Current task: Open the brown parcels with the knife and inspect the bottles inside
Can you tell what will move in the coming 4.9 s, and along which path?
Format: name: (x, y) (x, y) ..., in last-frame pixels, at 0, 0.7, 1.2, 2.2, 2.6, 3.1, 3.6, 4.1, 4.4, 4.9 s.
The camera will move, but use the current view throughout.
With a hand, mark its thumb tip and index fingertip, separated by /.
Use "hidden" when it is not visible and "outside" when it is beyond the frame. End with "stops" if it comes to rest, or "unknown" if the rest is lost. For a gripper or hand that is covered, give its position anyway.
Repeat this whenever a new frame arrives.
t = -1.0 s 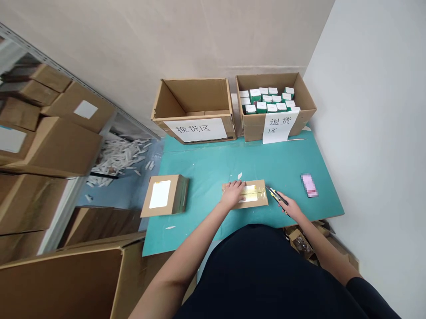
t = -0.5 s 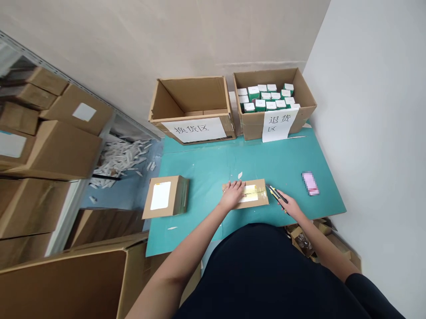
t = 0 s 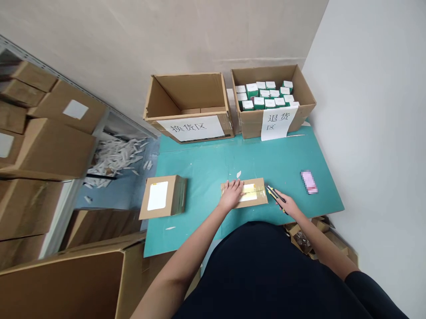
yellow and black utility knife: (277, 198) (278, 201) (279, 206) (276, 199) (276, 201) (277, 206) (279, 209) (276, 201) (275, 200) (276, 205)
right hand: (276, 199)/(275, 190) (277, 203)/(275, 193) (279, 209)/(276, 199) (276, 202)/(275, 193) (277, 205)/(275, 196) (278, 210)/(275, 200) (281, 213)/(278, 204) (276, 202)/(275, 193) (275, 203)/(275, 193) (277, 208)/(275, 198)

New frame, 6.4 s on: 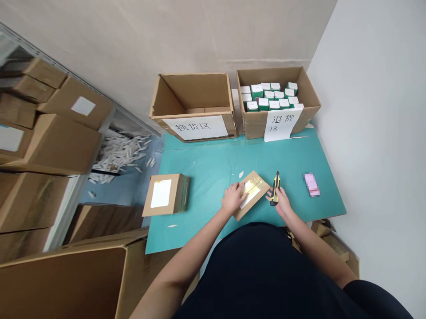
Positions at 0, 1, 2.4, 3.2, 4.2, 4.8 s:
yellow and black utility knife: (275, 189) (281, 199) (287, 201) (286, 198) (287, 205) (292, 205)
left hand: (246, 193)/(244, 183) (245, 181)/(243, 172) (250, 197)/(253, 186) (250, 197)/(255, 189) stops
right hand: (275, 187)/(275, 188) (280, 197)/(281, 197) (285, 202)/(283, 197) (285, 201)/(283, 190) (286, 207)/(284, 197) (292, 208)/(289, 199)

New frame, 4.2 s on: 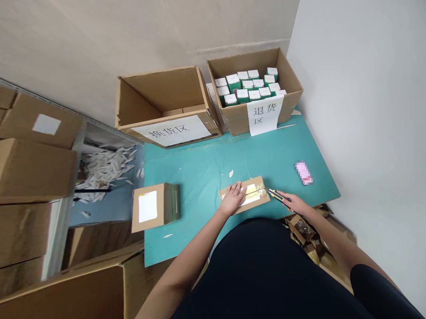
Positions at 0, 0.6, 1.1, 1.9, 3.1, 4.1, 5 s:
small brown taped parcel with white label: (246, 195) (246, 195) (245, 195) (246, 196) (246, 197) (244, 180) (245, 180)
yellow and black utility knife: (280, 198) (285, 198) (278, 193) (280, 199) (281, 182) hidden (273, 189)
left hand: (242, 195)/(246, 188) (243, 194)/(246, 188) (243, 195)/(247, 188) (243, 196)/(247, 189) (230, 195)/(226, 185) (224, 182)/(226, 178) (230, 187)/(224, 177)
right hand: (279, 200)/(276, 190) (285, 200)/(281, 192) (278, 195)/(275, 186) (282, 203)/(277, 193) (281, 186)/(283, 180) unknown

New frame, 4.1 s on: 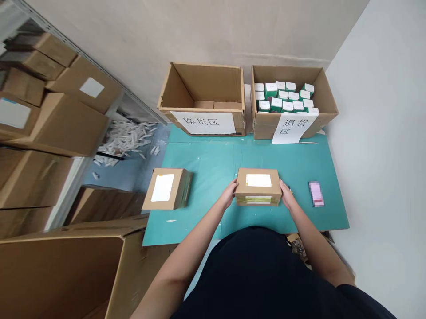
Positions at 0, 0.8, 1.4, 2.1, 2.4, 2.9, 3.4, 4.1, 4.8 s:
small brown taped parcel with white label: (258, 186) (259, 186) (259, 200) (259, 201) stops
yellow and black utility knife: hidden (292, 205) (292, 205) (294, 200) (293, 201) (254, 213) (241, 214) (242, 213) (265, 208)
left hand: (238, 183)/(240, 179) (242, 189)/(238, 178) (244, 218)/(244, 202) (243, 207)/(238, 197) (243, 208)/(239, 198) (244, 207)/(243, 201) (245, 208)/(245, 204) stops

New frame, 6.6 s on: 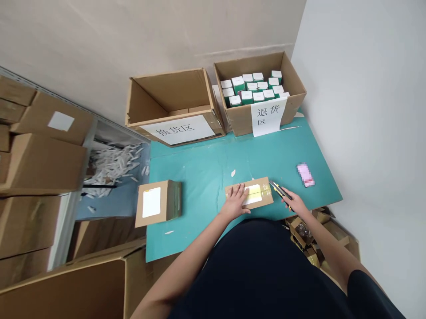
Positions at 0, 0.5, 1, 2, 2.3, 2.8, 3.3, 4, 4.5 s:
yellow and black utility knife: (282, 194) (282, 194) (282, 195) (282, 199) (284, 202) (286, 206) (283, 194) (282, 197) (285, 203)
right hand: (282, 196)/(281, 187) (282, 197)/(280, 188) (282, 198)/(281, 189) (283, 204)/(282, 194) (284, 206)/(283, 196) (286, 210)/(284, 200) (283, 197)/(282, 188) (283, 202)/(282, 192) (286, 208)/(283, 198)

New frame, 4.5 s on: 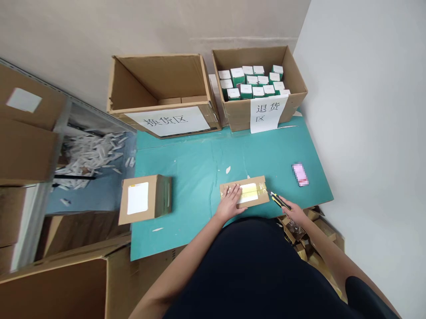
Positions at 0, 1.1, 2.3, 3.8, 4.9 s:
small brown taped parcel with white label: (244, 192) (245, 191) (246, 182) (247, 188) (245, 187)
yellow and black utility knife: (280, 203) (282, 183) (283, 184) (283, 182) (277, 187)
left hand: (246, 207)/(243, 188) (242, 201)/(239, 185) (240, 204)/(235, 190) (236, 195)/(235, 179) (243, 197)/(241, 181)
right hand: (280, 208)/(278, 197) (280, 188)/(283, 184) (251, 175)/(252, 164) (280, 184)/(282, 180) (276, 193)/(277, 182)

